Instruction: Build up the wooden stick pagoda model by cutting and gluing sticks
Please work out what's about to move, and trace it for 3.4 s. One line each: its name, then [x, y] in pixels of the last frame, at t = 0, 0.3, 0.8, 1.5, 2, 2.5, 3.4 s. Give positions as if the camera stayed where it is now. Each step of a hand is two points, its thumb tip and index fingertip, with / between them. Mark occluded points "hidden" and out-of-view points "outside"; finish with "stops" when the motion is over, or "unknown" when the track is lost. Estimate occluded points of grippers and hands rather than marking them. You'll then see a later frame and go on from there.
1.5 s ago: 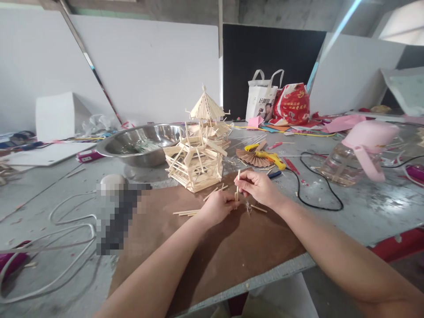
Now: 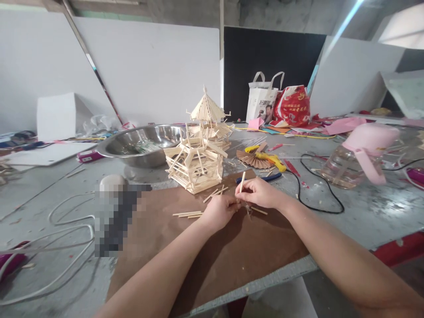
thin wooden stick: [242, 185] [265, 203] [243, 188] [238, 183] [236, 182] [238, 182] [241, 182]
blue-handled cutters: [268, 178] [268, 178] [268, 178] [264, 191] [268, 188] [264, 196] [254, 200]
left hand: [241, 205]/[240, 213] [249, 213]/[246, 219] [242, 206]/[242, 216] [235, 201]/[235, 212] [233, 200]/[234, 208] stops
right hand: [237, 197]/[238, 200] [276, 169]/[250, 193] [244, 182]/[245, 187] [275, 205]/[267, 182] [282, 200]/[278, 194] [280, 211]/[272, 195] [272, 212]/[270, 203]

